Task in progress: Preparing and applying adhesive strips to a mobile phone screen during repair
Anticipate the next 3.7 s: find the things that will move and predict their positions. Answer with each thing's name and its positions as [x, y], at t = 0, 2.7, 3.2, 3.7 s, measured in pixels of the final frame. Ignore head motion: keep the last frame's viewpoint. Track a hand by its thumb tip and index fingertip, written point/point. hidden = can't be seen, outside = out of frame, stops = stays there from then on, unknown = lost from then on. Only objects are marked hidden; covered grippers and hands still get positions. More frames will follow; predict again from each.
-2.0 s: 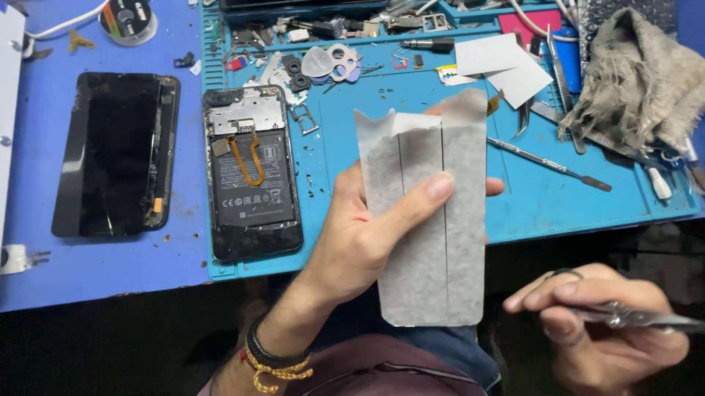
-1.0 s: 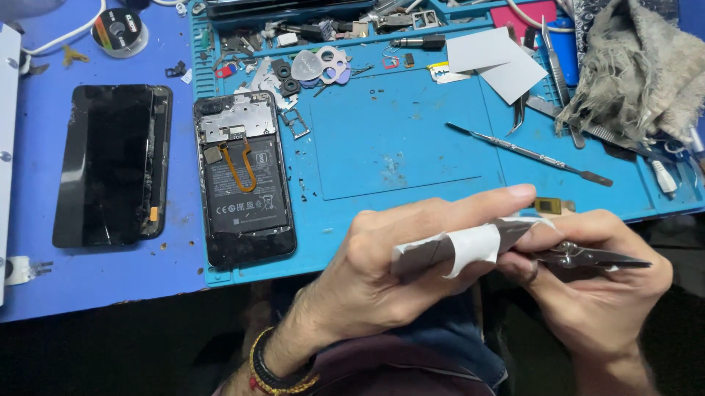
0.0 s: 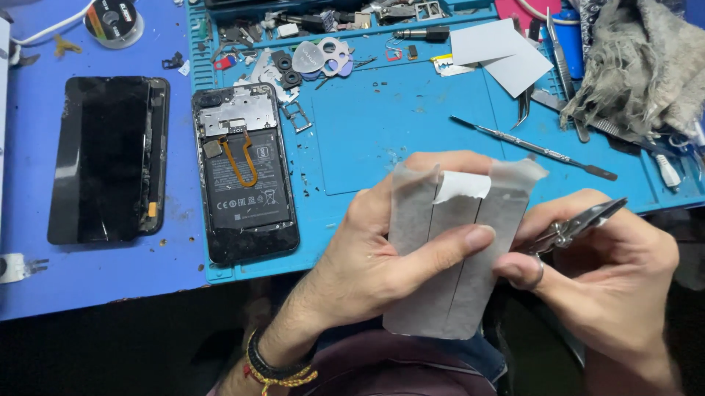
phone screen covered in white tape: [452, 257] [467, 258] [463, 262] [459, 257]
small metal scissors: [563, 233] hidden hidden [649, 352]
left hand: [482, 235]/[481, 180] [493, 257]/[499, 208] [495, 249]/[490, 200] [487, 240]/[475, 193]

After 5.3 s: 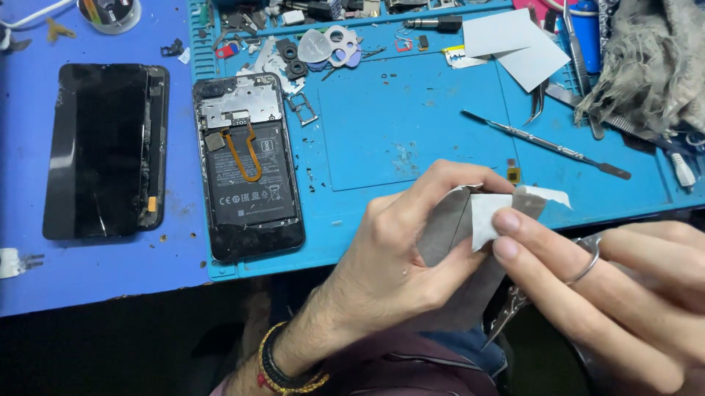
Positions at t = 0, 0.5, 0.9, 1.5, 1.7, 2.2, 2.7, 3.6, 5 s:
phone screen covered in white tape: [463, 264] [475, 254] [469, 260] [469, 260] [470, 264] [469, 258] [465, 270] [466, 261] [464, 261]
small metal scissors: [515, 297] [580, 361] [685, 226] [584, 205] [563, 197] [574, 198] [585, 208] [569, 199] [551, 195]
left hand: [488, 234]/[502, 193] [502, 242]/[513, 204] [506, 230]/[492, 184] [505, 228]/[510, 184] [507, 230]/[511, 183] [504, 226]/[507, 175] [512, 231]/[485, 174] [515, 228]/[493, 182] [514, 229]/[494, 181]
right hand: [565, 297]/[506, 237] [574, 333]/[563, 296] [613, 241]/[615, 202] [551, 251]/[574, 184] [535, 244]/[561, 174] [558, 252]/[575, 177] [558, 261]/[571, 190] [547, 263]/[563, 190] [534, 257]/[541, 182]

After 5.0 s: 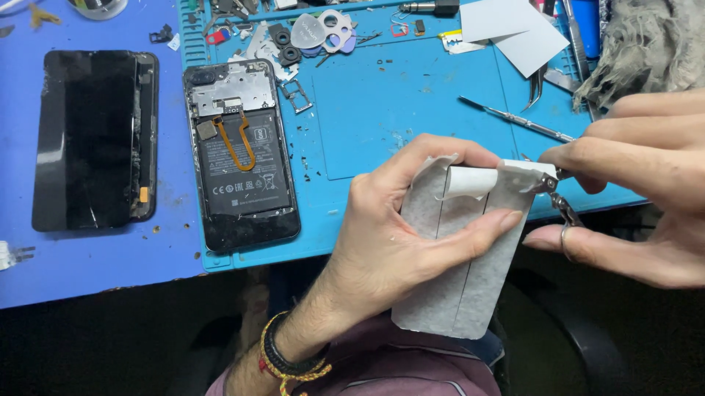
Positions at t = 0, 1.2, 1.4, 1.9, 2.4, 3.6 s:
small metal scissors: [549, 184] [570, 188] [575, 189] [582, 188] [582, 183] [569, 185]
left hand: [511, 217]/[490, 169] [514, 222]/[495, 176] [515, 225]/[495, 183] [515, 224]/[503, 182] [517, 224]/[506, 178] [513, 220]/[505, 144]
right hand: [531, 246]/[538, 171] [571, 245]/[567, 181] [582, 241]/[577, 185] [596, 232]/[588, 179] [593, 234]/[586, 184] [566, 249]/[564, 179]

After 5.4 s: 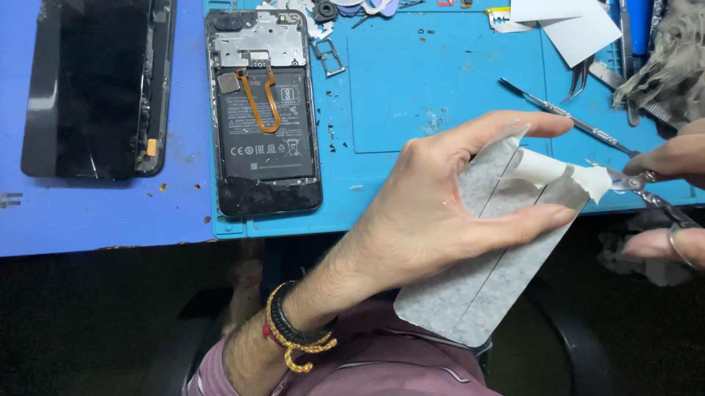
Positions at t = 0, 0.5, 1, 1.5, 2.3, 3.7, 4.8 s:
phone screen covered in white tape: [487, 249] [488, 251] [487, 250] [488, 251] [496, 249] [491, 248] [501, 248]
small metal scissors: hidden [610, 188] [612, 191] [606, 182] [579, 184] [573, 189] [616, 191]
left hand: [562, 217]/[565, 129] [563, 220]/[569, 134] [562, 226]/[570, 136] [563, 226]/[570, 136] [571, 226]/[576, 132] [565, 227]/[564, 89] [573, 241]/[578, 92]

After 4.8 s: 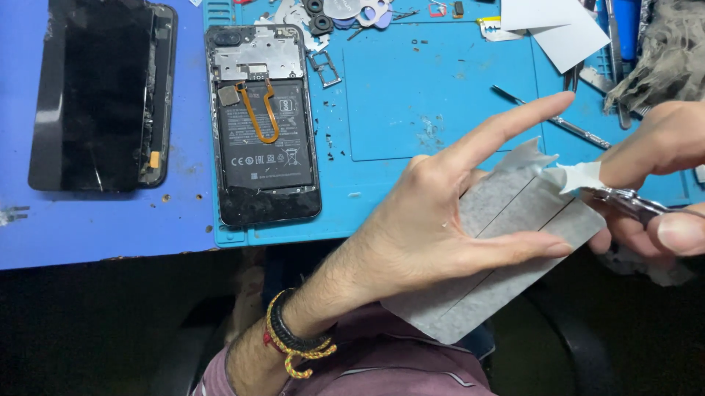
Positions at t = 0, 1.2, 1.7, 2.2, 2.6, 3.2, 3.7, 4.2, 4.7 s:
phone screen covered in white tape: [493, 253] [490, 251] [480, 250] [482, 250] [481, 251] [478, 255] [479, 253] [480, 251] [475, 255]
small metal scissors: [606, 195] [578, 186] [563, 183] [571, 175] [576, 172] [557, 176] [563, 175] [570, 176] [559, 181]
left hand: [562, 246]/[563, 100] [558, 229]/[538, 76] [562, 229]/[525, 69] [555, 228]/[514, 71] [554, 229]/[513, 70] [552, 243]/[519, 79] [555, 241]/[519, 78] [552, 241]/[520, 82] [551, 249]/[524, 84]
right hand: [646, 231]/[612, 249] [569, 250]/[603, 206] [553, 239]/[587, 199] [560, 232]/[610, 195] [576, 221]/[560, 178] [556, 241]/[610, 203] [565, 238]/[597, 197] [578, 232]/[558, 189] [566, 251]/[600, 202]

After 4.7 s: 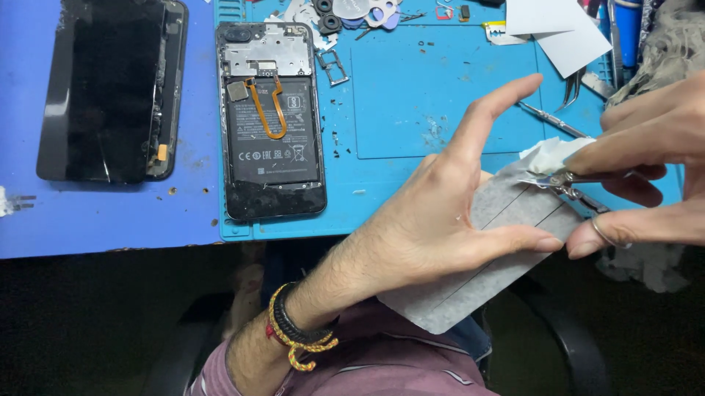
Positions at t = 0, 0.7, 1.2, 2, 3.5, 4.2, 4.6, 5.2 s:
phone screen covered in white tape: [480, 251] [464, 265] [464, 272] [523, 269] stops
small metal scissors: [562, 183] [554, 189] [568, 201] [628, 220] [628, 238] [636, 239] [662, 222] outside
left hand: [555, 246]/[532, 85] [550, 266]/[542, 86] [551, 284]/[554, 106] [547, 242]/[563, 214] [548, 255]/[568, 229] [555, 255]/[577, 229] [551, 260]/[577, 230] [553, 254]/[572, 225]
right hand: [567, 251]/[601, 204] [567, 255]/[545, 200] [583, 259]/[552, 209] [631, 279]/[596, 225] [624, 299]/[616, 261] [649, 308]/[626, 260] [666, 323]/[610, 264] [664, 311]/[627, 270]

